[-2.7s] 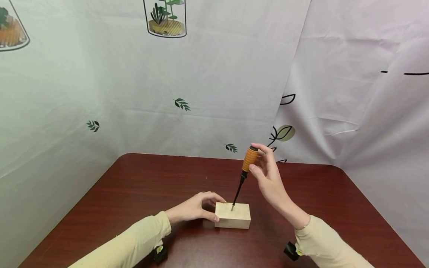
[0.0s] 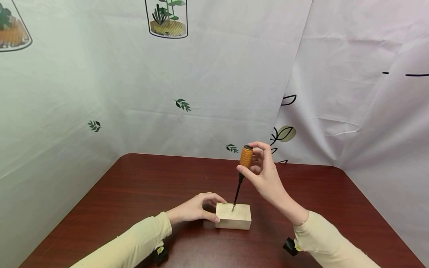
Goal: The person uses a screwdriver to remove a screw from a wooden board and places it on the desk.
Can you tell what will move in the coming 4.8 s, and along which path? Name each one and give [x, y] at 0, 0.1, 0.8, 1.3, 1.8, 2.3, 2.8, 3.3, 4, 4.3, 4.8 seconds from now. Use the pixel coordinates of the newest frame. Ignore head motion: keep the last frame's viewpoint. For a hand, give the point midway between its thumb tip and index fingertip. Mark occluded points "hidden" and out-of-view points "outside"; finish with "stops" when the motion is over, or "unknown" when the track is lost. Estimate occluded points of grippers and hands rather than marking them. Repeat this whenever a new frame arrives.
screwdriver with orange handle and black shaft: [241, 175] [241, 174] [242, 175] [243, 173] [244, 173] [245, 173] [247, 172] [250, 169] [259, 173] [263, 171] [273, 173]
right hand: [241, 157] [241, 157] [241, 155] [245, 154] [245, 155] [246, 154] [249, 153] [253, 152] [259, 155] [265, 159] [281, 166]

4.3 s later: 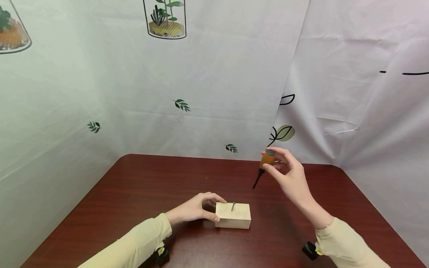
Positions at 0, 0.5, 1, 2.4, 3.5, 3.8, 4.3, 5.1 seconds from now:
screwdriver with orange handle and black shaft: [262, 170] [272, 172] [276, 180] [280, 195] [276, 208] stops
left hand: [221, 214] [221, 214] [220, 216] [220, 211] [233, 207] [233, 209] stops
right hand: [264, 158] [280, 165] [286, 175] [291, 198] [282, 218] [281, 219] stops

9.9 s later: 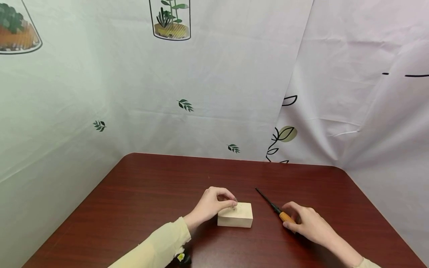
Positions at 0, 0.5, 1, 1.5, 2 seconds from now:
small metal screw: [235, 205] [216, 196] [202, 198] [195, 203] [191, 202]
left hand: [234, 205] [214, 199] [199, 201] [191, 206] [189, 205]

